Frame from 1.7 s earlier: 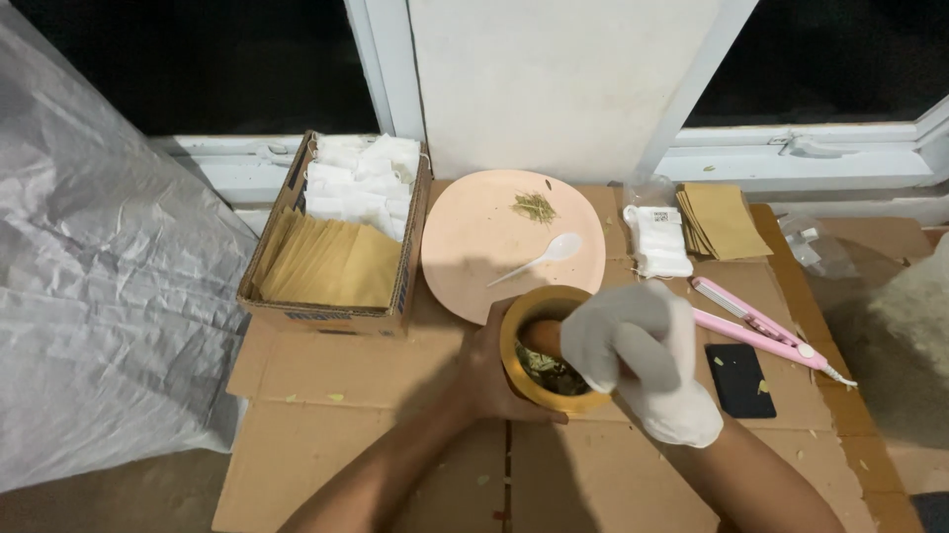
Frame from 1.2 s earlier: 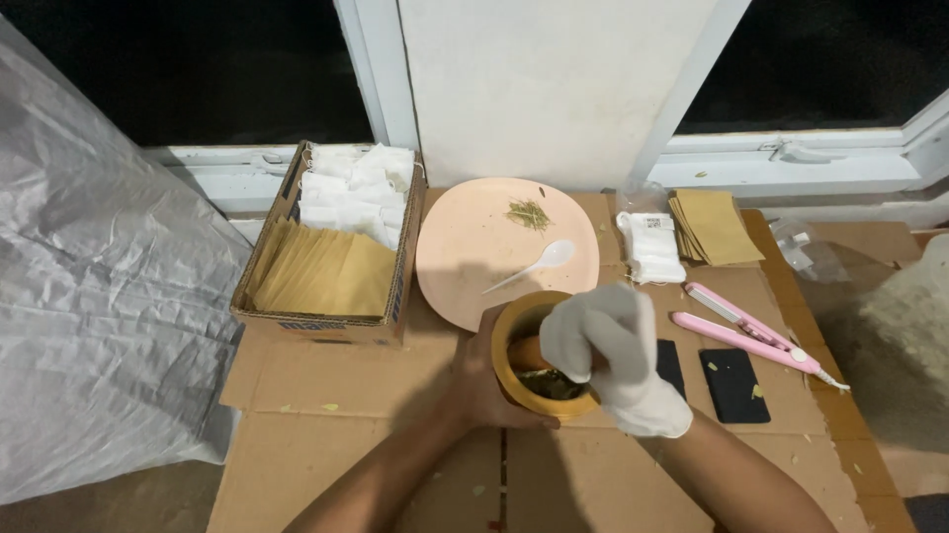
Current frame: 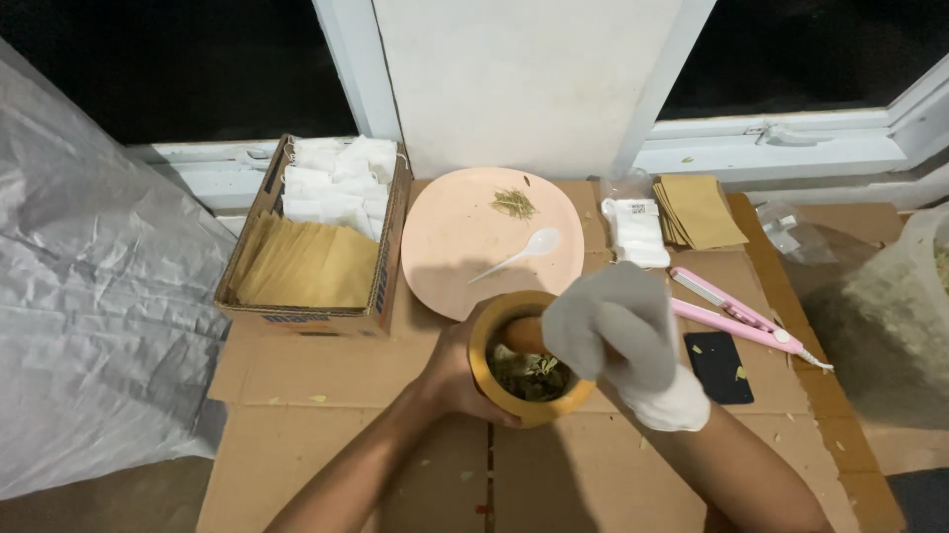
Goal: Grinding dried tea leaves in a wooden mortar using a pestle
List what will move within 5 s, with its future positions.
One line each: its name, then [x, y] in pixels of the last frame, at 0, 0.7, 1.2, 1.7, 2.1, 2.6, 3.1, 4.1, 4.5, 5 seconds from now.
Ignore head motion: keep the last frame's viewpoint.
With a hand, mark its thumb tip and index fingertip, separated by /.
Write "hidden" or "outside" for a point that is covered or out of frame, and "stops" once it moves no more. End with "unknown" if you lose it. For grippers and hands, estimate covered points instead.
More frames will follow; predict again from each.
wooden pestle: [537, 336] [541, 340] [526, 344] [520, 332] [514, 331] [513, 340] [546, 321] [542, 329] [512, 335] [503, 339]
left hand: [522, 426]/[523, 295] [521, 427]/[511, 298] [515, 425]/[511, 298] [533, 413]/[501, 292] [443, 363]/[492, 278] [456, 332]/[502, 297] [455, 337]/[507, 294] [442, 377]/[492, 275] [464, 368]/[489, 286] [483, 392]/[490, 292]
right hand: [579, 313]/[592, 379] [553, 282]/[555, 351] [548, 303]/[558, 374] [554, 299]/[561, 377] [536, 315]/[555, 387] [577, 315]/[573, 371] [581, 346]/[611, 382] [598, 317]/[618, 384] [536, 328]/[554, 396] [527, 336]/[531, 403]

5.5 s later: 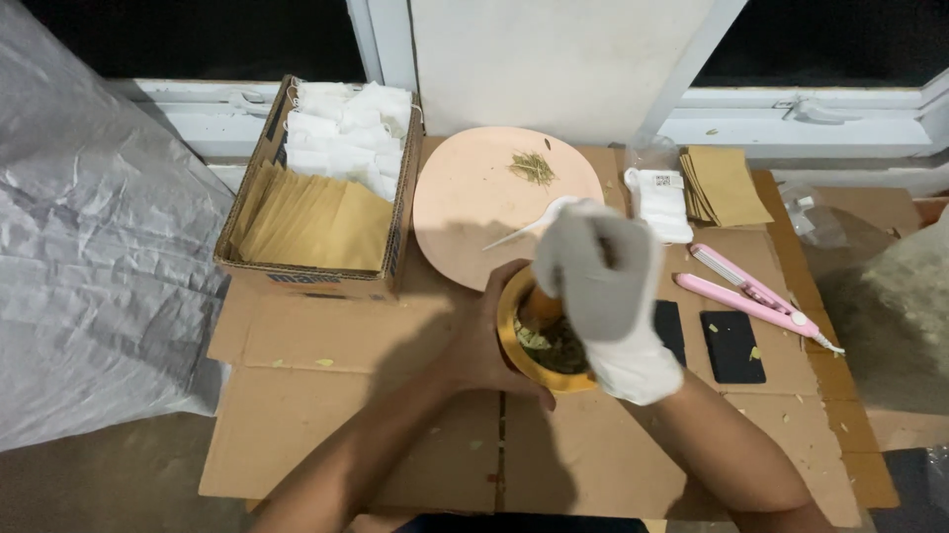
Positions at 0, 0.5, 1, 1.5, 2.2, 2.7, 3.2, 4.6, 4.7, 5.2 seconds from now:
wooden mortar: [553, 329] [558, 331] [558, 326] [571, 337] [578, 339] [569, 328] [566, 332] [559, 339] stops
wooden pestle: [550, 299] [557, 295] [594, 321] [617, 333] [597, 316] [601, 309] [579, 313] [586, 323] [599, 323] [605, 343]
left hand: [544, 402]/[526, 261] [546, 403]/[535, 263] [536, 400]/[548, 278] [568, 394]/[543, 261] [570, 416]/[544, 279] [586, 416]/[532, 281] [562, 414]/[525, 276] [502, 385]/[521, 289] [512, 393]/[523, 278] [545, 413]/[519, 274]
right hand: [559, 205]/[556, 271] [591, 186]/[561, 246] [627, 207]/[593, 278] [649, 221]/[617, 288] [661, 214]/[609, 290] [639, 221]/[624, 289] [621, 298]/[660, 299] [657, 291]/[642, 388] [663, 299]/[640, 397] [578, 276]/[585, 357]

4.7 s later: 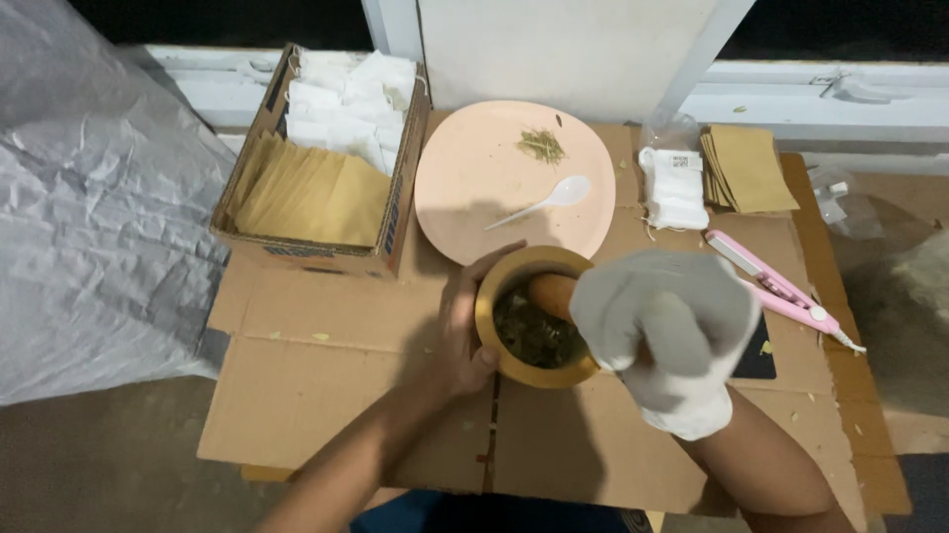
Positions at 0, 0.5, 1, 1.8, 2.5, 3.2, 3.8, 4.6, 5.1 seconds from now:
wooden pestle: [565, 298] [578, 320] [558, 319] [535, 313] [545, 312] [529, 327] [545, 345] [551, 332] [575, 304]
left hand: [484, 367]/[510, 253] [520, 388]/[507, 249] [533, 412]/[496, 247] [540, 410]/[499, 251] [539, 408]/[495, 249] [546, 408]/[502, 250] [548, 405]/[506, 250] [544, 411]/[506, 251] [536, 393]/[545, 242]
right hand: [628, 274]/[605, 374] [554, 250]/[558, 333] [591, 255]/[598, 334] [546, 257]/[544, 327] [615, 268]/[586, 333] [564, 229]/[551, 297] [569, 266]/[577, 362] [578, 252]/[596, 337] [539, 295]/[538, 322]

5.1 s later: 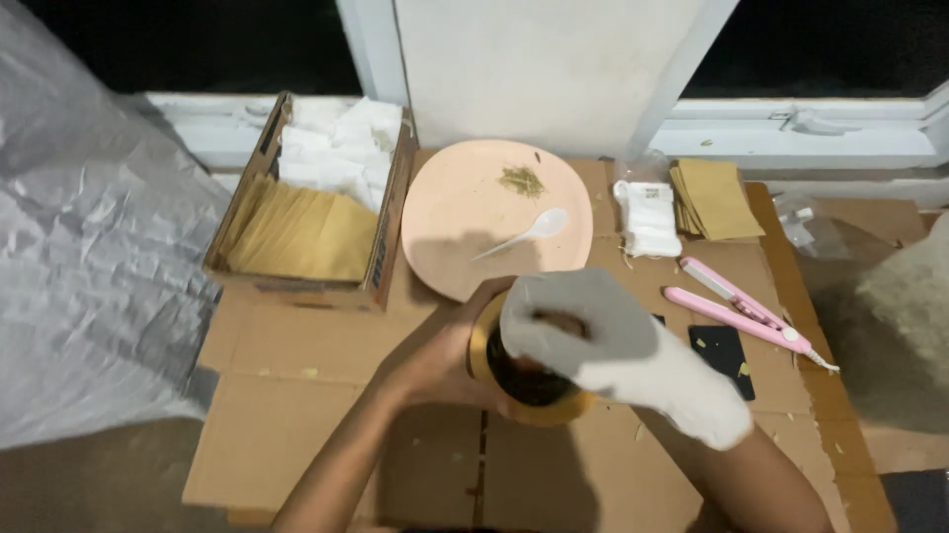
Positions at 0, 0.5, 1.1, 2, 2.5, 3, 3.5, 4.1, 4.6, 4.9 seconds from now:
wooden pestle: [544, 338] [551, 335] [564, 317] [542, 321] [515, 334] [511, 335] [514, 331] [543, 320] [519, 316] [532, 315]
left hand: [516, 425]/[522, 278] [501, 432]/[526, 281] [510, 435]/[534, 288] [515, 429]/[511, 283] [507, 426]/[502, 277] [518, 419]/[512, 278] [515, 419]/[515, 284] [513, 422]/[513, 286] [532, 415]/[506, 279] [489, 385]/[496, 267]
right hand: [511, 330]/[511, 356] [531, 370]/[522, 320] [521, 301]/[528, 334] [575, 317]/[586, 377] [527, 320]/[544, 378] [542, 339]/[550, 387] [543, 323]/[545, 371] [595, 310]/[607, 376] [542, 329]/[575, 368] [536, 304]/[544, 358]

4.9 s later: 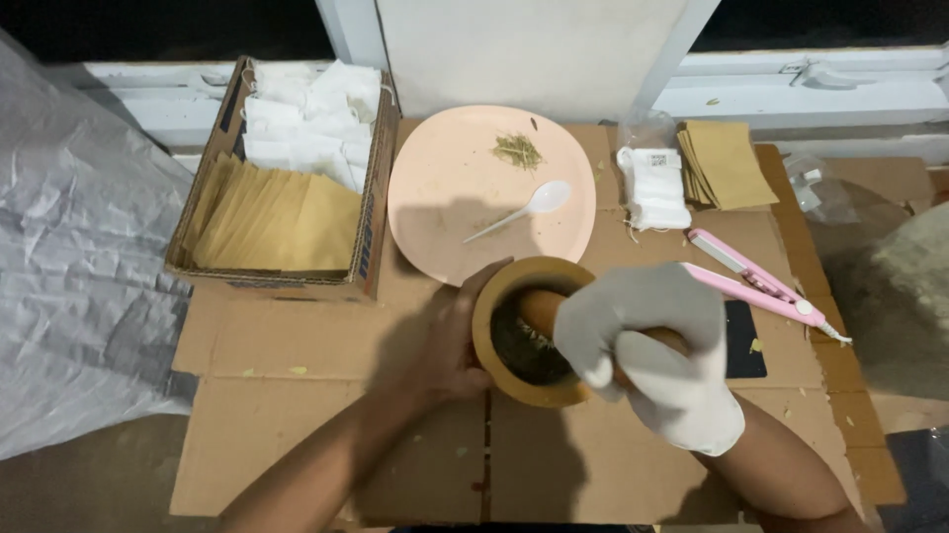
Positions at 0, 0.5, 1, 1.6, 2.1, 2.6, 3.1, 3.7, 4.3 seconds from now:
wooden pestle: [553, 314] [535, 313] [540, 311] [553, 330] [575, 349] [567, 321] [562, 309] [555, 313] [572, 326]
left hand: [499, 382]/[498, 247] [463, 340]/[495, 278] [476, 338]/[485, 247] [504, 379]/[510, 253] [529, 425]/[513, 275] [581, 393]/[564, 279] [547, 406]/[547, 272] [541, 409]/[538, 276] [534, 416]/[531, 260]
right hand: [558, 302]/[568, 363] [552, 319]/[569, 384] [575, 310]/[571, 375] [557, 290]/[552, 347] [560, 365]/[560, 399] [567, 336]/[580, 370] [614, 342]/[628, 367] [585, 320]/[608, 360] [609, 311]/[596, 362]

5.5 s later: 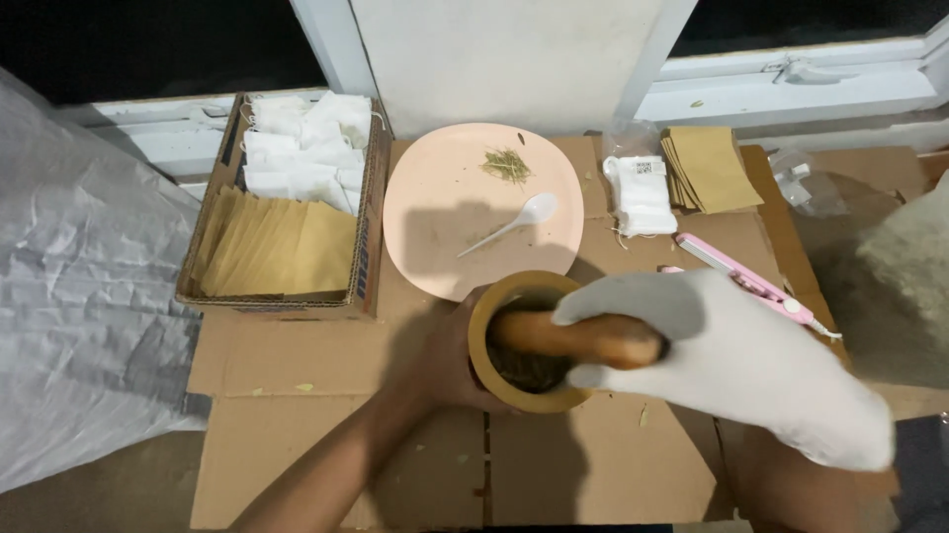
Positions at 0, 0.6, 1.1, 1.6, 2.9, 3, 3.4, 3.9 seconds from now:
wooden mortar: [534, 342] [544, 341] [545, 336] [544, 333] [543, 327] [539, 333] [539, 318] [537, 323]
wooden pestle: [575, 336] [591, 339] [571, 328] [579, 320] [555, 311] [565, 326] [569, 291] [585, 321]
left hand: [520, 408]/[510, 289] [528, 410]/[505, 271] [523, 402]/[511, 277] [533, 396]/[510, 276] [533, 398]/[518, 275] [555, 390]/[538, 278] [558, 379]/[522, 275] [560, 378]/[534, 281]
right hand: [604, 348]/[613, 371] [583, 363]/[575, 336] [547, 352]/[578, 338] [567, 343]/[565, 319] [522, 332]/[540, 323] [540, 343]/[587, 358] [537, 298]/[566, 295] [569, 320]/[599, 342]

